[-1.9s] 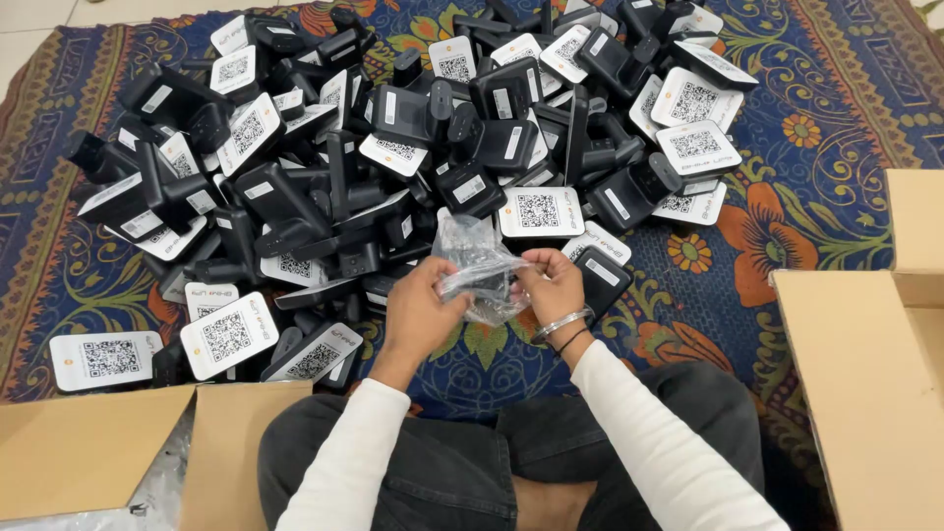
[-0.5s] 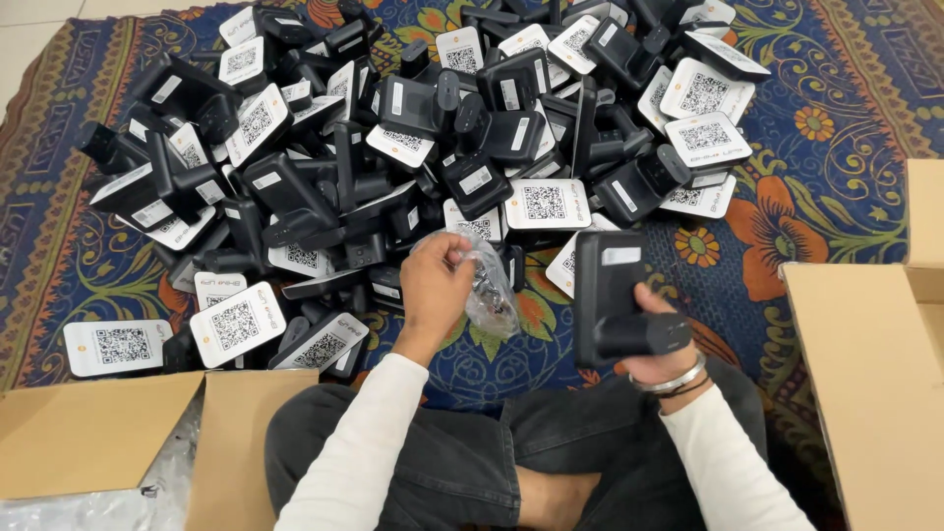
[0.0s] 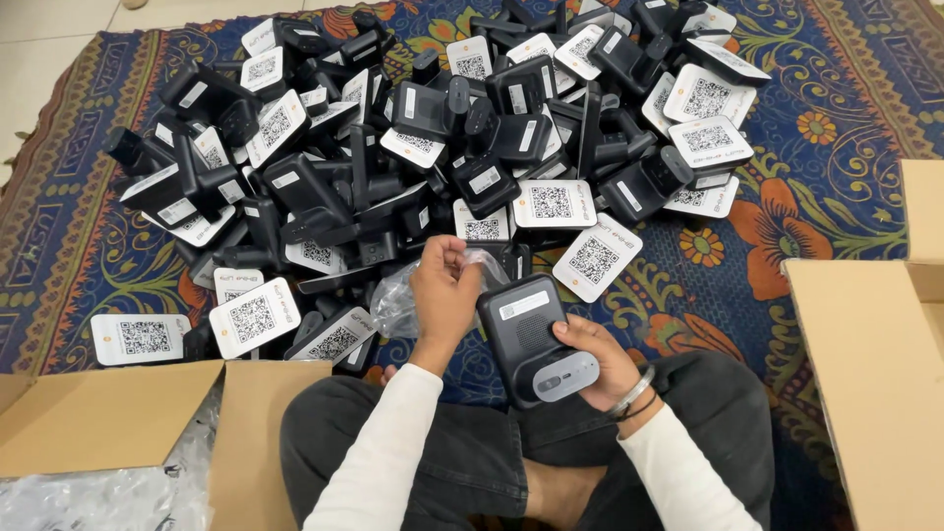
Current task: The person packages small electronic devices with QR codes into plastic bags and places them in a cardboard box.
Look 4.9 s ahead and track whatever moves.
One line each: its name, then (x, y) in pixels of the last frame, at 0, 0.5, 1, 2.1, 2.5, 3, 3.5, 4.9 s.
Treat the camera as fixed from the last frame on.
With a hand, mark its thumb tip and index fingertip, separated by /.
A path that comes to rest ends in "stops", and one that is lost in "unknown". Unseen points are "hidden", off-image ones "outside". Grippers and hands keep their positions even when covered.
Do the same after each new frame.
black QR code device: (533, 339) (505, 345) (509, 329) (481, 303) (500, 246) (491, 255) (507, 264) (515, 264)
clear plastic bag: (420, 292) (461, 260) (494, 265) (456, 269) (465, 204) (447, 232) (465, 235) (482, 251)
left hand: (474, 261)/(464, 248) (498, 285)/(495, 279) (510, 315)/(512, 300) (485, 300)/(479, 290) (468, 254)/(442, 250) (473, 278)/(476, 259) (459, 285)/(473, 268) (487, 311)/(485, 309)
right hand: (561, 326)/(538, 322) (515, 352)/(516, 335) (527, 327)/(539, 291) (508, 343)/(481, 295) (550, 240)/(504, 230) (533, 260)/(512, 258) (517, 289)/(513, 263) (550, 275)/(522, 270)

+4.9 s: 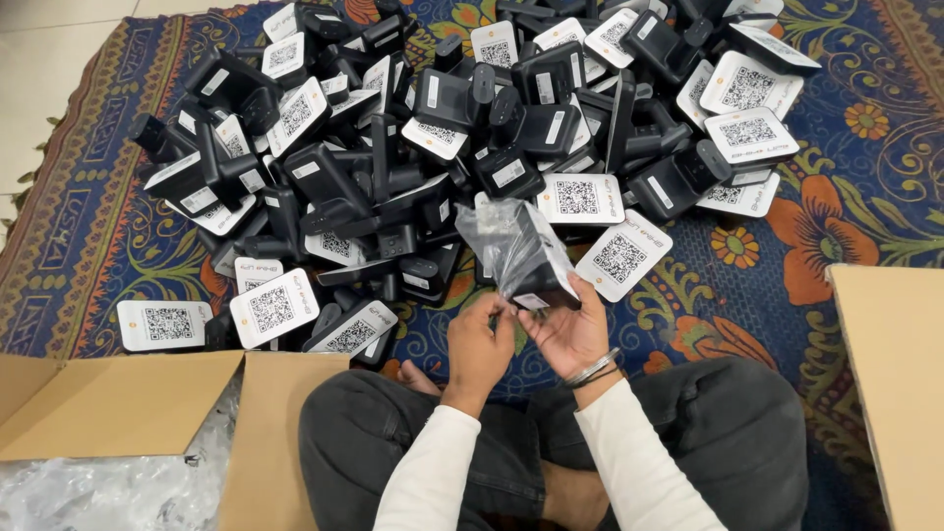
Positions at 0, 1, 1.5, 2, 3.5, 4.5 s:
black QR code device: (538, 261) (515, 280) (503, 294) (508, 313) (539, 299) (533, 302)
clear plastic bag: (504, 248) (486, 255) (500, 284) (510, 310) (544, 291) (534, 295)
left hand: (509, 309)/(506, 307) (493, 280)/(490, 272) (474, 286)/(498, 273) (467, 285)/(518, 296) (479, 274)/(492, 281) (505, 308)/(491, 264)
right hand: (576, 274)/(546, 268) (535, 292)/(542, 280) (546, 292)/(545, 287) (539, 289)/(533, 294) (556, 289)/(541, 273) (566, 282)/(534, 275)

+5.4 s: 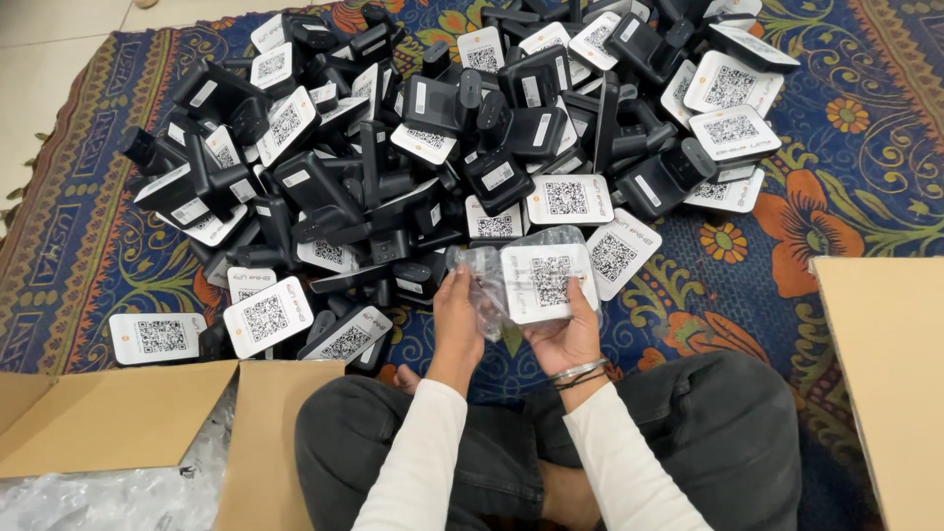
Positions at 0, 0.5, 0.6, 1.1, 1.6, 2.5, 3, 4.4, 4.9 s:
black QR code device: (547, 282) (541, 280) (523, 280) (598, 258) outside outside (943, 320) hidden hidden
clear plastic bag: (524, 280) (526, 281) (528, 278) (618, 256) outside outside outside hidden hidden
left hand: (463, 266)/(480, 265) (452, 273)/(457, 269) (477, 268)/(497, 268) (566, 277)/(583, 258) outside outside outside (444, 245)/(435, 251) (109, 398)/(81, 393)
right hand: (575, 279)/(553, 266) (564, 281)/(556, 269) (545, 277)/(541, 260) (622, 293)/(610, 265) outside (907, 347)/(929, 338) (938, 326)/outside (465, 269)/(462, 259) (179, 394)/(170, 380)

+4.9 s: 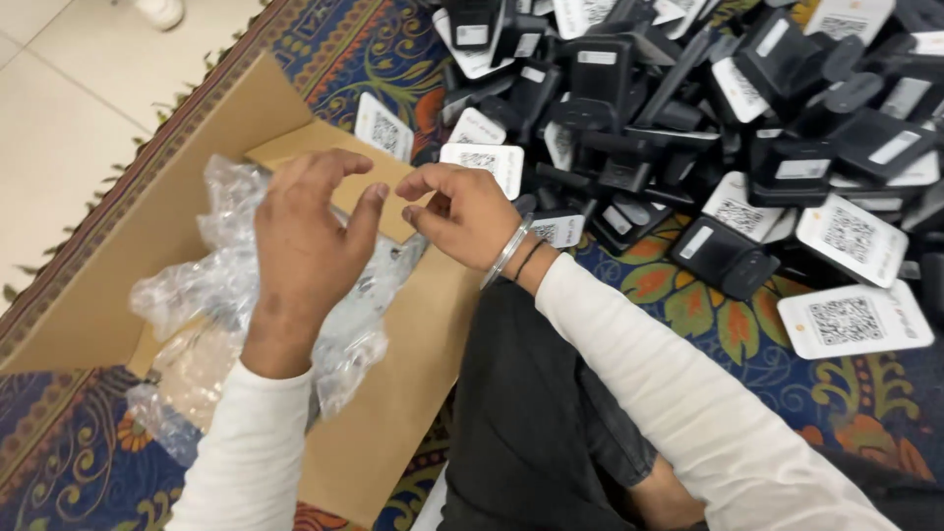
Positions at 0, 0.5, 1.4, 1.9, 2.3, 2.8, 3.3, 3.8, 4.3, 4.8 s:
clear plastic bag: hidden (346, 304) (406, 218) (399, 216) (388, 212) (408, 214) (539, 161) (808, 265) (802, 291) (766, 294)
heap of clear plastic bags: (243, 295) (243, 295) (309, 254) (286, 249) (307, 263) (293, 277) (298, 267) stops
left hand: (379, 188)/(363, 171) (291, 258)/(273, 232) (374, 277)/(359, 251) (336, 299)/(345, 260) (326, 266)/(293, 209) (354, 271)/(356, 222) (480, 163)/(472, 143) (733, 212)/(686, 196) (746, 323)/(755, 277) (762, 301)/(775, 287)
right hand: (410, 215)/(406, 197) (368, 277)/(359, 272) (436, 174)/(431, 177) (465, 175)/(458, 173) (444, 175)/(438, 174) (473, 175)/(468, 176) (624, 153)/(633, 160) (937, 314)/(930, 313) (871, 348)/(889, 342) (752, 335)/(803, 323)

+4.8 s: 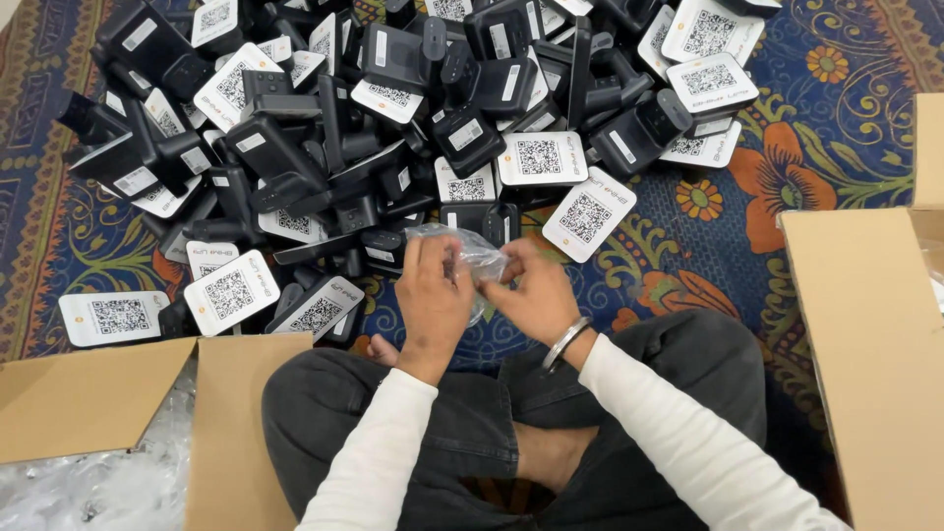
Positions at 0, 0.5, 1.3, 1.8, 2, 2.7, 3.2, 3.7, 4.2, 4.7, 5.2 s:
black QR code device: (587, 215) (587, 215) (551, 252) (594, 220) (592, 263) (528, 258) (523, 253) (501, 255) (489, 264) (492, 271) (492, 273)
clear plastic bag: (465, 251) (474, 270) (482, 267) (481, 262) (489, 259) (442, 259) (444, 244) (436, 250) (435, 247) (466, 236) (454, 249)
left hand: (460, 260)/(455, 246) (445, 244)/(439, 238) (492, 223)/(481, 222) (498, 223)/(478, 232) (511, 215)/(492, 221) (511, 265)/(510, 252) (490, 279)/(491, 269) (496, 281)/(491, 260) (507, 302)/(510, 290) (455, 283)/(453, 274) (481, 325)/(474, 299)
right hand: (484, 285)/(511, 252) (545, 250)/(541, 232) (572, 224)/(582, 229) (631, 214)/(614, 215) (631, 249)/(604, 257) (555, 262)/(542, 269) (559, 257)/(529, 263) (524, 269)/(516, 266) (518, 271)/(507, 272) (524, 263)/(491, 276) (541, 256)/(476, 286)

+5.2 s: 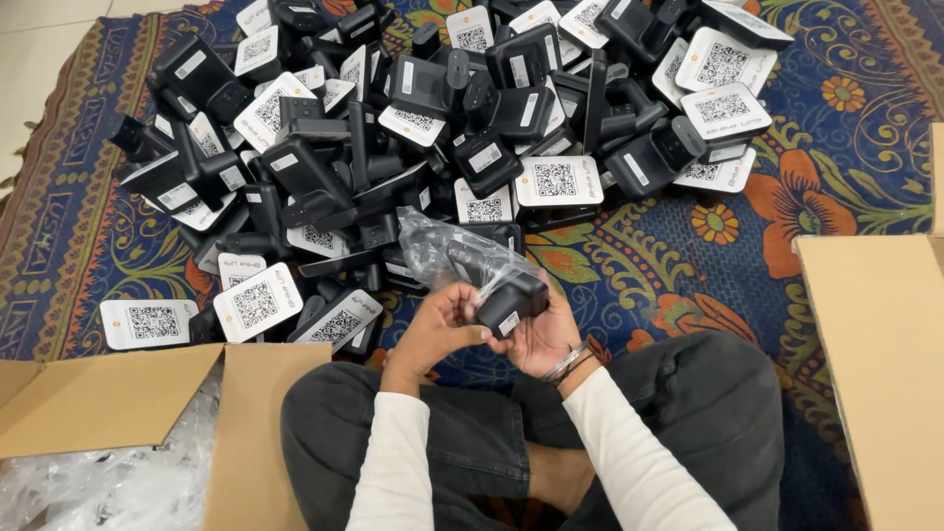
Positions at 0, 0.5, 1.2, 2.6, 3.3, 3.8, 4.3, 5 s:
black QR code device: (499, 286) (513, 261) (482, 277) (494, 262) (457, 256) (472, 244) (482, 232) (497, 253)
clear plastic bag: (460, 261) (491, 255) (473, 271) (484, 267) (470, 263) (477, 253) (486, 238) (496, 235)
left hand: (485, 334)/(480, 309) (511, 314)/(508, 315) (462, 263)/(487, 270) (470, 277)/(482, 266) (442, 255)/(455, 243) (463, 263)/(469, 247) (500, 262)/(495, 247) (459, 239)/(491, 230)
right hand: (546, 268)/(481, 297) (566, 246)/(538, 248) (518, 339)/(504, 269) (519, 290)/(536, 257) (496, 293)/(506, 268) (513, 275)/(507, 266) (509, 258)/(506, 244) (549, 253)/(552, 260)

